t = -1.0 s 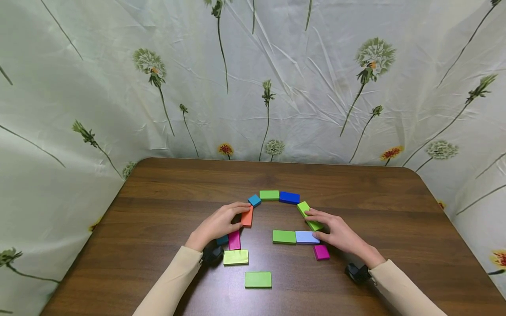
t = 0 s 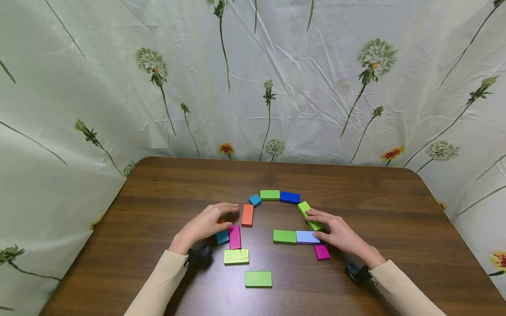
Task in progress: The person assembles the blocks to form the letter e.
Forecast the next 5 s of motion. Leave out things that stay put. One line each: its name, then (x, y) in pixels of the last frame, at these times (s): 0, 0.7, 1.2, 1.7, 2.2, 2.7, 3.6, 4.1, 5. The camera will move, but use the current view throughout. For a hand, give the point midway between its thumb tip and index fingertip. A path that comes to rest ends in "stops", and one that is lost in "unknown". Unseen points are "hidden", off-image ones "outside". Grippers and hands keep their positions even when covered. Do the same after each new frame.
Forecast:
magenta rectangular block: (235, 237) (235, 237) (237, 239) (244, 239) stops
green rectangular block: (259, 279) (259, 279) (259, 279) (259, 279) (259, 279) (259, 279) (259, 279) (259, 279) (268, 284)
left hand: (233, 219) (236, 246) (234, 252) (242, 255) (244, 254) (245, 238) (235, 257) (245, 274) (264, 285)

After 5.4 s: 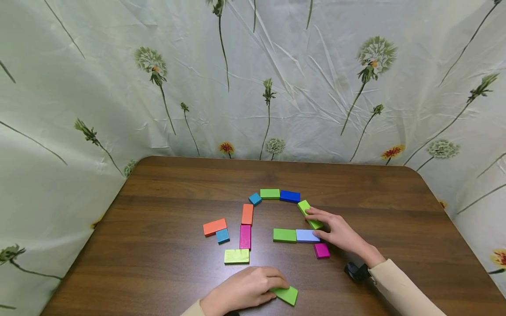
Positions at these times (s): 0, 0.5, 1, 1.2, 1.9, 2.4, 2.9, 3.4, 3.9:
pale yellow-green rectangular block: (236, 256) (236, 256) (238, 256) (241, 259) (254, 266) (255, 267) (251, 268) (250, 268) (246, 258)
left hand: (280, 294) (248, 265) (233, 261) (236, 263) (249, 267) (250, 268) (248, 265) (247, 266) (272, 291)

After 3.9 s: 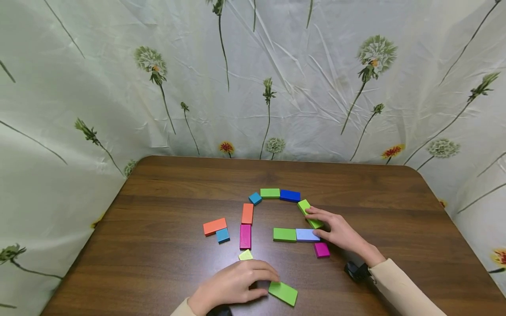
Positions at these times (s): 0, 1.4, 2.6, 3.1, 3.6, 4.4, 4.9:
green rectangular block: (283, 292) (270, 288) (266, 289) stops
left hand: (272, 291) (263, 290) (258, 284) (222, 236) (219, 235) (213, 230) (210, 228)

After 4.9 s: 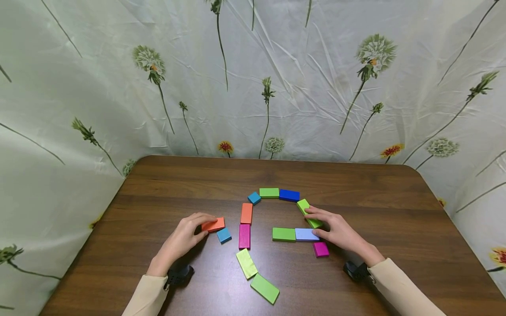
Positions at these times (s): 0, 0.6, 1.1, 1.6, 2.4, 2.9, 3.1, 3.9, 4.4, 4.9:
orange rectangular block: (213, 225) (232, 222) (251, 225) (260, 228) (263, 231) (264, 232) (265, 232) (270, 231) (267, 232) (262, 233)
left hand: (209, 228) (227, 225) (247, 227) (256, 230) (260, 233) (263, 234) (268, 234) (275, 236) (274, 231) (248, 226)

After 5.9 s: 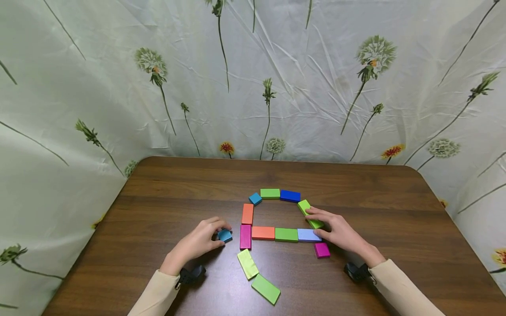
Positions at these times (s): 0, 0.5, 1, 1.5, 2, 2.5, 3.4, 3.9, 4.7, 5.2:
small teal square block: (225, 235) (228, 234) (245, 244) (271, 272) (287, 305) (285, 303) stops
left hand: (225, 239) (228, 236) (245, 247) (271, 276) (289, 310) (287, 308) (285, 301) (258, 247) (248, 236) (248, 236)

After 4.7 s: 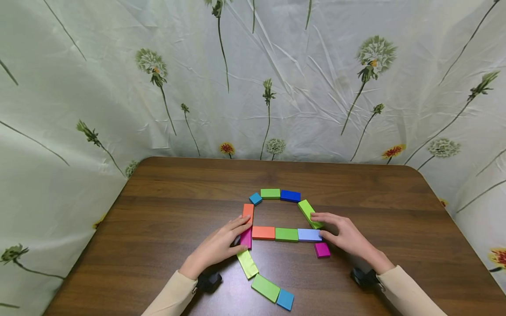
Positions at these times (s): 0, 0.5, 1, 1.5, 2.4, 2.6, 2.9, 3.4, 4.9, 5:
small magenta square block: (322, 250) (322, 250) (322, 250) (322, 255) (317, 264) (313, 271) (307, 287) (304, 295) (300, 304) (300, 304)
right hand: (313, 228) (317, 238) (318, 249) (319, 254) (317, 267) (313, 276) (308, 292) (303, 302) (286, 311) (286, 309)

